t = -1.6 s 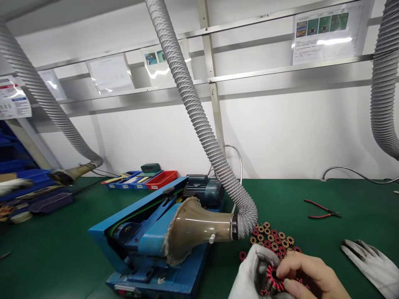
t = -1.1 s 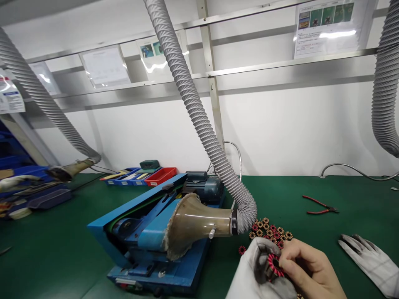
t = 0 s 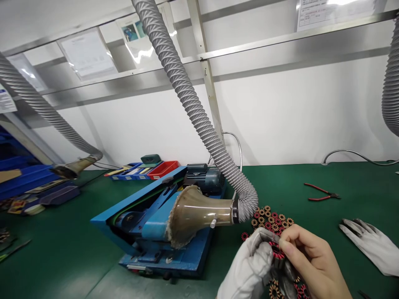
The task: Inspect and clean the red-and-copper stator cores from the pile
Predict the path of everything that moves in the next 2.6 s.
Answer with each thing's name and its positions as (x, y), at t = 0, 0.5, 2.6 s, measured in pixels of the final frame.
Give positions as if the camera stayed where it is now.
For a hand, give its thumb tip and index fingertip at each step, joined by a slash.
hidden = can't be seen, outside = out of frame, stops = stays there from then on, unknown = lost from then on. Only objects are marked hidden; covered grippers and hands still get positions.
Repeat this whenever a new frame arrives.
left hand: (269, 243)/(277, 242) (278, 253)/(279, 245) unknown
right hand: (282, 237)/(281, 262) (287, 240)/(283, 246) (284, 254)/(264, 252)

